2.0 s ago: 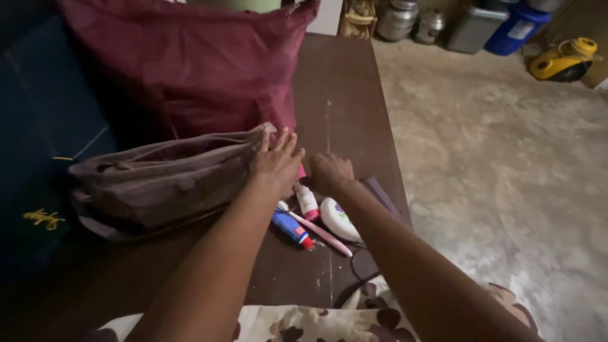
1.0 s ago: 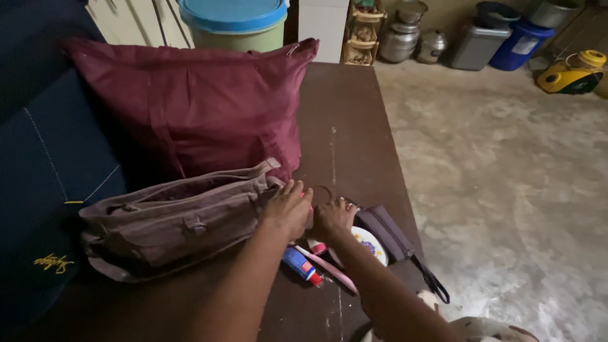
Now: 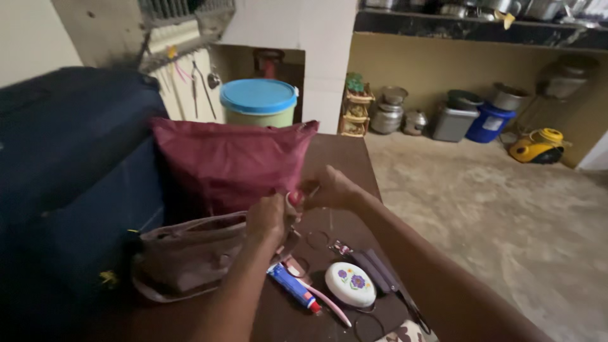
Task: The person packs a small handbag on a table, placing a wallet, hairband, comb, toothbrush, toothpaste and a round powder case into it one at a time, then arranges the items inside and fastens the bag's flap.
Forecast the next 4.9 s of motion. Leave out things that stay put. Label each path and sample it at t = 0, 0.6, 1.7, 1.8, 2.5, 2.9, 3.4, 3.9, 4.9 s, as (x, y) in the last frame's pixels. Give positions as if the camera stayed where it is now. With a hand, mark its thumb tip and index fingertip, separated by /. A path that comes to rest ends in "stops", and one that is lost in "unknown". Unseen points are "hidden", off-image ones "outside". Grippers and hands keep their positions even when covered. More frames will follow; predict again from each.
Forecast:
mauve handbag: (199, 256) (199, 256) (199, 256) (199, 256) (199, 256) (199, 256) (204, 253) (205, 257) (212, 254)
white tube with pink cap: (294, 201) (224, 208) (222, 208) (218, 208) (202, 226) (208, 224) (205, 209) (215, 223) hidden
left hand: (292, 215)/(284, 214) (237, 215)/(229, 204) (232, 201)/(232, 191) (226, 199)/(228, 189) (214, 230)/(221, 200) (209, 233)/(214, 201) (183, 241)/(186, 241) (183, 248)/(181, 243) (186, 247)/(196, 230)
right hand: (304, 207)/(301, 192) (236, 211)/(230, 190) (226, 204)/(223, 196) (225, 198)/(214, 192) (214, 206)/(229, 207) (226, 205)/(236, 202) (233, 187)/(246, 186) (235, 203)/(245, 200) (242, 251)/(231, 242)

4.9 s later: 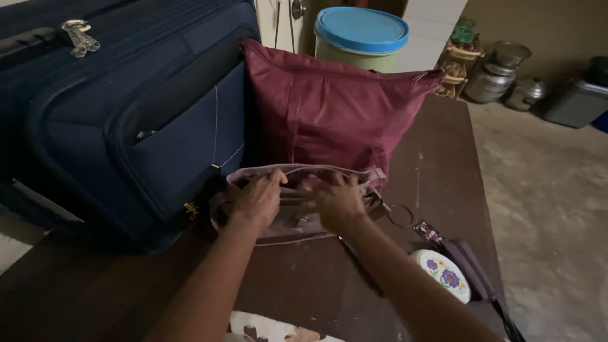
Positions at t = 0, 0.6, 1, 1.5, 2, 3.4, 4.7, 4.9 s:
small pink hair clip: (427, 232) (427, 232) (427, 232) (427, 232) (427, 232) (409, 196) (409, 158) (392, 161)
dark purple zip wallet: (469, 268) (469, 268) (469, 268) (469, 268) (464, 255) (446, 207) (432, 211) (432, 211)
left hand: (269, 192)/(280, 176) (332, 185)/(343, 177) (402, 210)/(398, 204) (425, 246)/(416, 222) (400, 241)/(399, 225) (403, 214)/(404, 203) (401, 166)/(404, 144) (377, 157)/(382, 152)
right hand: (326, 208)/(313, 196) (389, 195)/(379, 180) (458, 208)/(445, 196) (468, 248)/(472, 242) (449, 243)/(457, 238) (407, 209)/(405, 199) (408, 168)/(410, 158) (391, 172)/(391, 161)

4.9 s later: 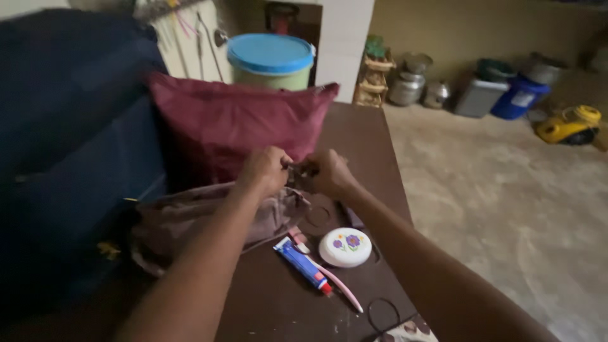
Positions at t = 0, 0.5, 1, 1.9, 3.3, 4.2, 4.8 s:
small pink hair clip: (296, 169) (229, 184) (233, 190) hidden hidden hidden hidden
left hand: (286, 168)/(291, 162) (205, 194)/(210, 174) (197, 222)/(202, 211) (213, 211)/(217, 196) (340, 265)/(334, 245) (320, 230)/(320, 223) (311, 233)/(310, 234)
right hand: (301, 180)/(301, 170) (246, 180)/(228, 173) (240, 183)/(243, 182) (264, 183)/(257, 182) (375, 236)/(370, 229) (344, 224)/(347, 215) (324, 232)/(321, 217)

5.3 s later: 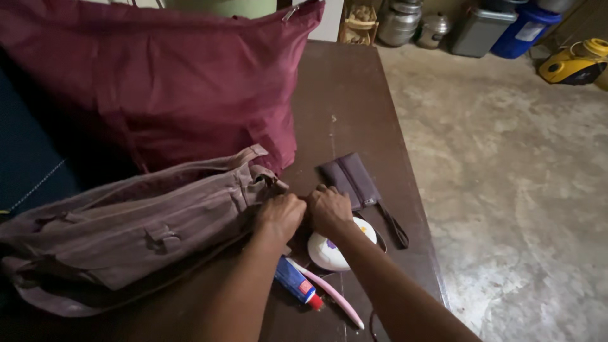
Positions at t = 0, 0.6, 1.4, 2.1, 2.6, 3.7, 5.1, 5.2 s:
thin dark red bangles: (306, 206) (298, 212) (292, 211) (298, 203) (293, 162) hidden (322, 212) (327, 206)
left hand: (295, 210)/(293, 214) (284, 214)/(283, 212) (285, 217)/(280, 220) (290, 211)/(283, 202) (279, 160)/(291, 147) unknown
right hand: (315, 211)/(312, 202) (300, 227)/(301, 208) (301, 225)/(296, 208) (302, 208)/(310, 194) (309, 159)/(305, 156) (441, 26)/(455, 41) (330, 177)/(347, 178) (327, 175)/(347, 176)

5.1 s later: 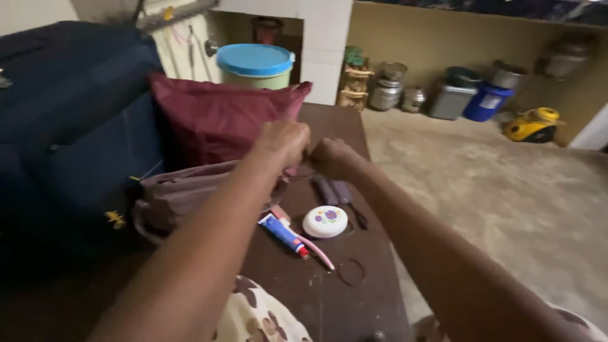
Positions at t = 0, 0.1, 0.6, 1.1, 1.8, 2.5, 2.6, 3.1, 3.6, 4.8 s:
white oval case with flowers: (325, 221) (325, 221) (325, 221) (325, 221) (325, 221) (325, 221) (325, 221) (322, 223) (323, 198) (321, 180)
thin dark red bangles: (301, 166) (304, 164) hidden hidden (306, 192) (314, 202) (309, 203) (311, 208) (312, 216) (351, 215)
left hand: (294, 159)/(297, 149) (291, 157)/(295, 146) (261, 138)/(262, 129) (260, 122)/(262, 122) (285, 184)/(288, 180) (282, 231)/(282, 227) (287, 226)/(286, 221) (297, 209)/(296, 201) (297, 221)/(294, 221) (343, 254)/(337, 222)
right hand: (308, 161)/(318, 164) (307, 160)/(319, 164) (275, 150)/(277, 145) (281, 146)/(281, 148) (308, 183)/(314, 190) (316, 201)/(317, 203) (311, 198)/(307, 200) (311, 205)/(309, 207) (313, 215)/(321, 220) (352, 210)/(354, 215)

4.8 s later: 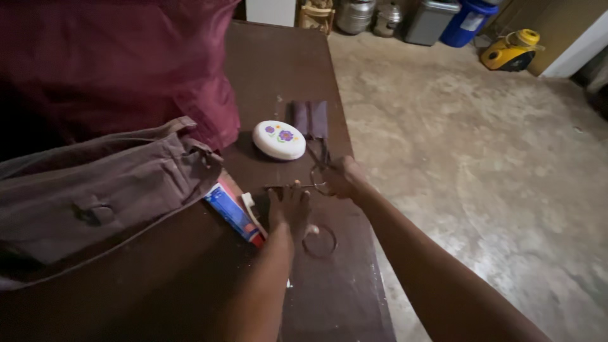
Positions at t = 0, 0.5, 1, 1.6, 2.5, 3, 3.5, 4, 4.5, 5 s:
mauve handbag: (95, 195) (95, 195) (95, 195) (95, 195) (95, 195) (105, 176) (135, 170) (137, 177) (132, 175) (145, 177)
thin dark red bangles: (324, 180) (307, 177) (291, 203) (276, 214) (204, 159) (70, 128) (88, 140) hidden hidden hidden
thin dark bangle: (319, 240) (319, 240) (291, 214) (278, 217) (215, 161) (94, 129) (108, 141) hidden hidden hidden
left hand: (314, 230)/(306, 188) (277, 184)/(276, 169) (268, 199)/(271, 194) (240, 200)/(238, 194) (167, 138)/(190, 122) outside/(24, 113) (36, 148)/(57, 139) (46, 167)/(63, 145) (57, 161)/(70, 146) (95, 188)/(92, 165)
right hand: (326, 172)/(328, 178) (309, 171)/(313, 173) (286, 212)/(297, 201) (275, 231)/(279, 201) (200, 137)/(210, 139) (98, 132)/(98, 118) (102, 134)/(95, 129) (113, 143)/(107, 134) (121, 147)/(95, 142) (154, 175)/(132, 144)

